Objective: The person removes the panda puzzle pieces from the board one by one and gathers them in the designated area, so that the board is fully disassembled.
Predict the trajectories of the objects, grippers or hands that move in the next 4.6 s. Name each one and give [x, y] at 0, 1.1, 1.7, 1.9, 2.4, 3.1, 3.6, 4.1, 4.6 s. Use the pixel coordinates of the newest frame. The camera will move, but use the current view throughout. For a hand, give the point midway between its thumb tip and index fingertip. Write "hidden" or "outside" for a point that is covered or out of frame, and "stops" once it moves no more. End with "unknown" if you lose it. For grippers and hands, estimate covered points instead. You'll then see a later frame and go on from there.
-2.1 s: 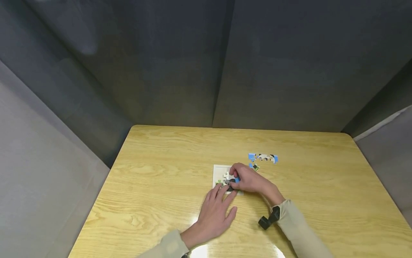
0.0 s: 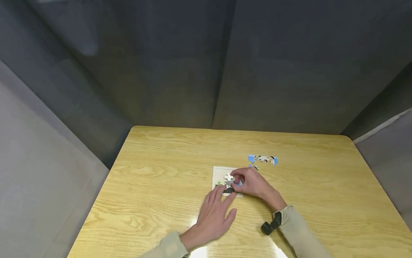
black and white panda face puzzle piece: [229, 179] [245, 175] [252, 173] [255, 172] [263, 170] stops
right hand: [237, 179] [252, 175] [260, 173] [263, 172] [270, 171] [271, 170] [272, 170] [268, 171] [257, 177]

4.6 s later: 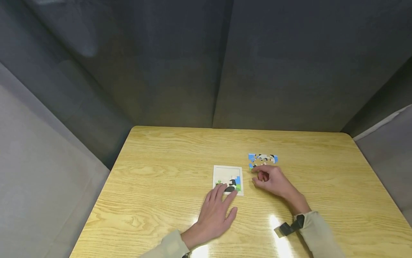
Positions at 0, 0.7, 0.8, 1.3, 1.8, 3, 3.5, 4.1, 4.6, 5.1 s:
blue, black and white edge puzzle piece: [236, 181] [236, 181] [236, 181] [236, 180] [235, 180] [236, 180] [237, 180] [245, 176] [255, 175] [262, 172]
right hand: [257, 175] [244, 180] [244, 180] [244, 180] [244, 180] [243, 180] [243, 180] [251, 176] [261, 174] [269, 173]

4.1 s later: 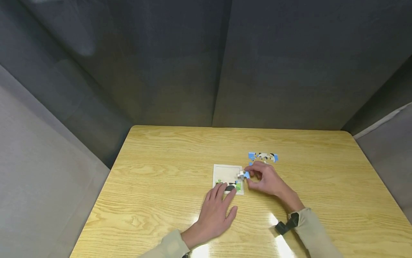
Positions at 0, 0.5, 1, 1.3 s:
blue, black and white edge puzzle piece: [245, 175] [255, 174] [262, 171] [268, 169]
right hand: [251, 175] [261, 173] [269, 172] [274, 170]

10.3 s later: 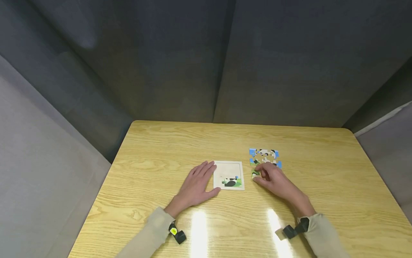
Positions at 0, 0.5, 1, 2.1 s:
right hand: [259, 173] [241, 180] [234, 183] [235, 186]

